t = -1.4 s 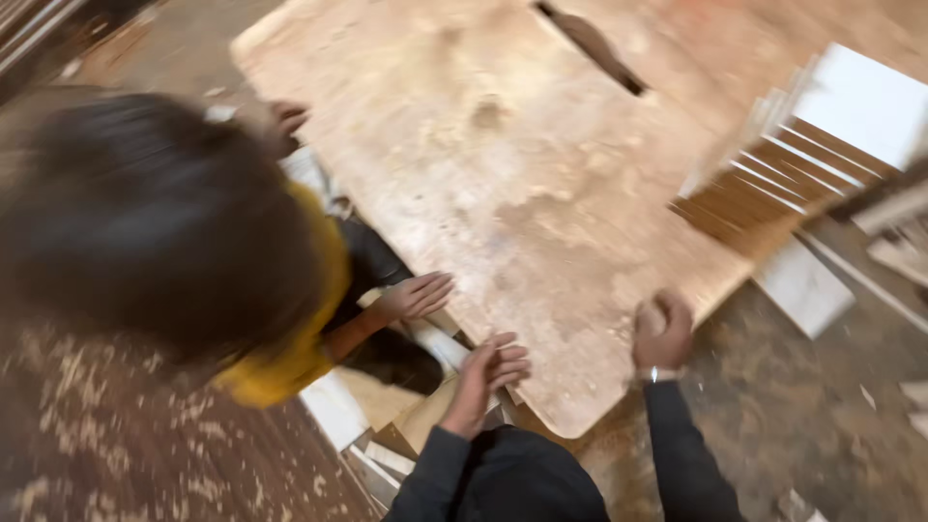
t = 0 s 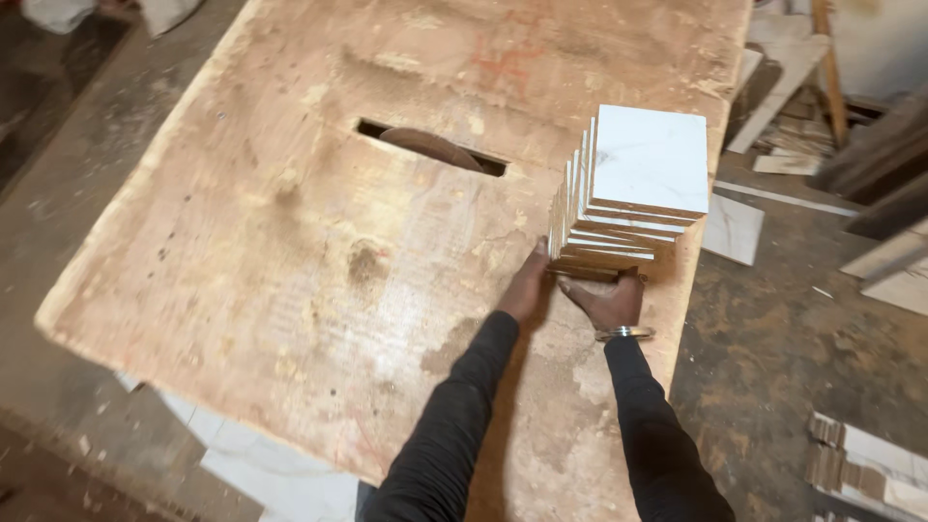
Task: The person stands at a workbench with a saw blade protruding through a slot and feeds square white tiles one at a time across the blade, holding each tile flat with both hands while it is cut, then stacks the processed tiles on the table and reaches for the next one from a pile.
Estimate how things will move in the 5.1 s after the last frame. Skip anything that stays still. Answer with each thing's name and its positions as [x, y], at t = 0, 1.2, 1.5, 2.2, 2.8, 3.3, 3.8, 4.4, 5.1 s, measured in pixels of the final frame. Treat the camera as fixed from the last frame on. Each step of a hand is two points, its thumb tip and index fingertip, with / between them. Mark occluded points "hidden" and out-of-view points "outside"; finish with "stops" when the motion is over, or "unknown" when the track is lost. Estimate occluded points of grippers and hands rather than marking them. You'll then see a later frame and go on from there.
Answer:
stack of white square tiles: [626, 196] [535, 318] [533, 311] [466, 286] [493, 297] [529, 321] [508, 328] stops
white square tile: [651, 160] [563, 320] [557, 305] [531, 284] [543, 298] [579, 340] [611, 361] [376, 226] [356, 213]
left hand: [539, 243]/[548, 237] [456, 359]/[474, 320] [465, 340]/[475, 312] [445, 314]/[463, 283] [484, 295]/[506, 305] [519, 322]/[538, 350] [386, 221]/[393, 209] [208, 151]/[193, 157] [213, 160]/[189, 174]
right hand: [560, 281]/[593, 259] [480, 360]/[512, 352] [471, 356]/[513, 344] [469, 305]/[594, 270] [483, 313]/[610, 296] [520, 358]/[649, 344] [542, 363]/[670, 363] [364, 276]/[420, 230] [366, 277]/[409, 237]

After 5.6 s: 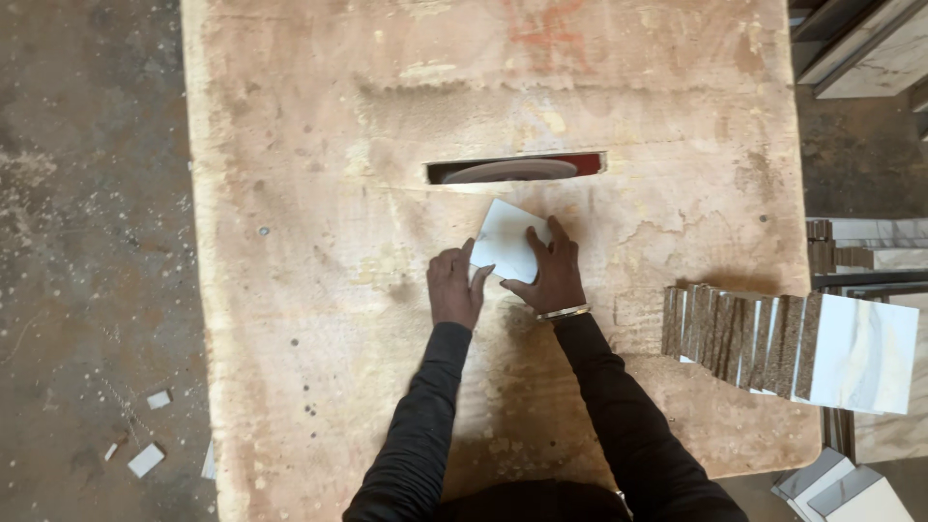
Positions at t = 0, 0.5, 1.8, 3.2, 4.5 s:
white square tile: [509, 242] [505, 220] [468, 221] [515, 211] [492, 220]
left hand: [487, 269]/[470, 241] [487, 256]/[463, 223] [425, 224]/[418, 194] [504, 249]/[481, 237] [424, 219]/[444, 205]
right hand: [503, 285]/[531, 228] [495, 268]/[523, 214] [443, 268]/[488, 225] [523, 253]/[527, 202] [470, 262]/[501, 232]

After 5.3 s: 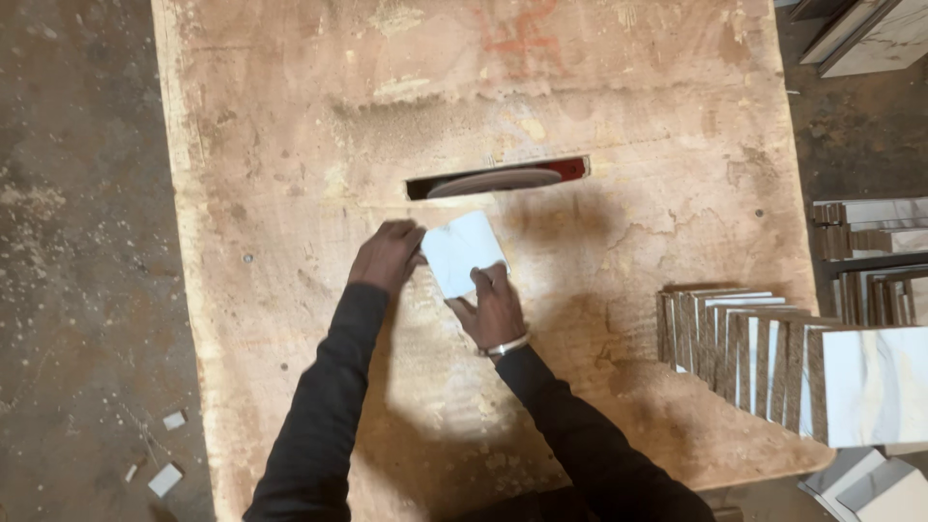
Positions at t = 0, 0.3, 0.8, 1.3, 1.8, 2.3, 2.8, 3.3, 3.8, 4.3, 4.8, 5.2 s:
white square tile: [464, 254] [456, 294] [450, 297] [447, 304] [441, 310] [441, 326] [431, 354] stops
white marbled square tile: [879, 387] [879, 387] [858, 358] [699, 326] [510, 241] [497, 223] [480, 225] [467, 217] [481, 223] [512, 215] [505, 221] [491, 224]
left hand: [420, 258]/[420, 232] [430, 323]/[394, 278] [470, 334]/[427, 276] [466, 337]/[427, 283] [490, 320]/[452, 270] [484, 336]/[444, 290] [468, 354]/[422, 317] stops
right hand: [448, 303]/[473, 273] [499, 390]/[510, 360] [790, 373]/[923, 330] [641, 381]/[715, 301] [499, 281]/[499, 238] [479, 259]/[486, 224] [452, 257]/[475, 224] [427, 233]/[471, 215] [456, 260]/[481, 225] [509, 253]/[507, 215] [492, 256]/[508, 225] [468, 256]/[493, 241]

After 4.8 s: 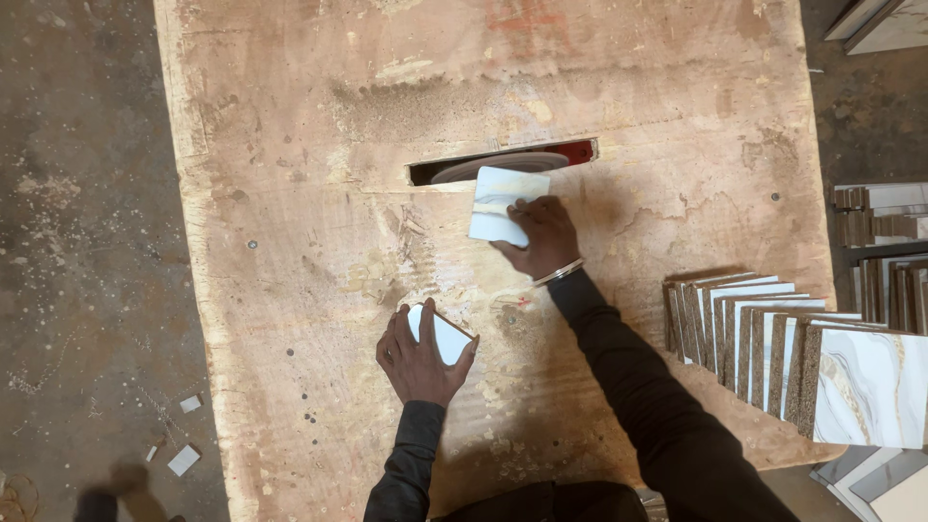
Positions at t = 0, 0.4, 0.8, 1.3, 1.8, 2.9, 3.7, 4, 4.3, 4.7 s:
white marbled square tile: [509, 206] [495, 209] [483, 207] [480, 204] [480, 202] [504, 297] [456, 342] stops
white marbled square tile: [871, 387] [871, 387] [871, 387] [871, 387] [871, 387] [871, 387] [871, 387] [871, 387] [875, 361] [543, 280]
left hand: [474, 340]/[428, 302] [475, 338]/[428, 300] [475, 338]/[430, 299] [477, 339]/[431, 300] [476, 338]/[431, 299] [457, 343]/[382, 316] [487, 386]/[403, 334] [495, 364]/[426, 303] [475, 375]/[437, 312] [472, 373]/[460, 307]
right hand: [496, 242]/[512, 210] [472, 242]/[497, 226] [448, 233]/[482, 229] [439, 220]/[479, 215] [437, 217]/[478, 201] [493, 323]/[523, 278] [463, 368]/[493, 326] [716, 322]/[854, 290] [781, 340]/[914, 303] [519, 302]/[542, 240]

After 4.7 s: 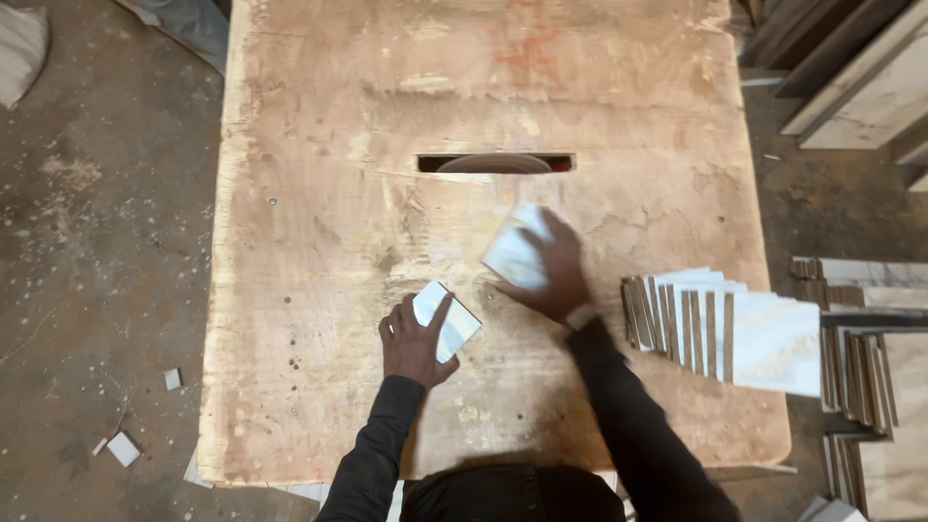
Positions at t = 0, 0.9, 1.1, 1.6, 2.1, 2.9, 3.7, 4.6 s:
white marbled square tile: [522, 246] [486, 203] [479, 202] [471, 198] [480, 203] [521, 201] [476, 200] [479, 201]
right hand: [501, 287]/[525, 232] [461, 237]/[489, 208] [454, 235]/[487, 217] [437, 211]/[476, 211] [448, 229]/[484, 222] [509, 242]/[522, 205] [441, 218]/[479, 214] [450, 230]/[476, 200]

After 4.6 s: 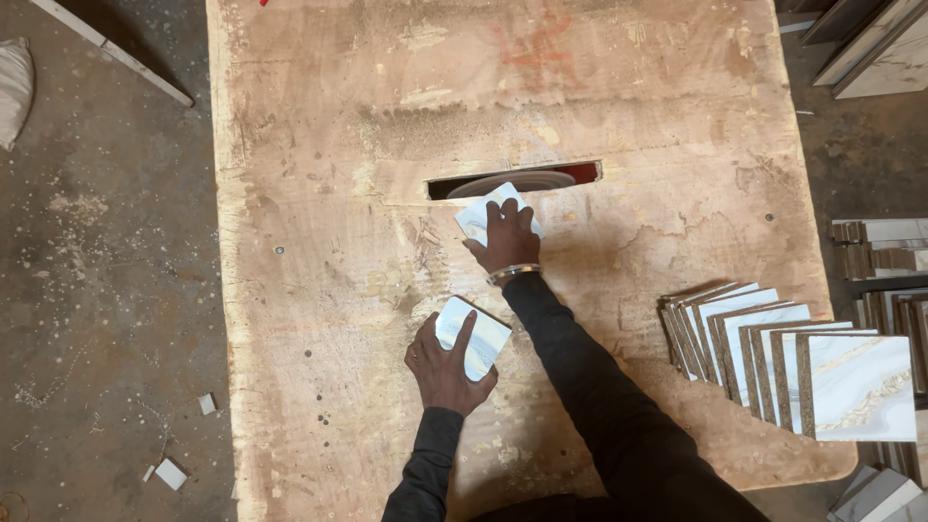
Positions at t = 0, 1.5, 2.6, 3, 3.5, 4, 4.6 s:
white marbled square tile: [499, 220] [513, 223] [515, 240] [504, 317] [470, 338] stops
white gold-veined square tile: [861, 389] [861, 389] [861, 389] [861, 389] [861, 389] [847, 365] [525, 255]
left hand: [489, 370]/[471, 313] [489, 370]/[469, 314] [487, 378]/[466, 312] [498, 386]/[432, 312] [500, 381]/[432, 309] [484, 380]/[442, 303] [489, 376]/[450, 302]
right hand: [468, 246]/[493, 211] [487, 252]/[508, 226] [497, 276]/[529, 236] [503, 366]/[518, 298] [666, 369]/[735, 325] [761, 373]/[878, 322] [505, 293]/[512, 244]

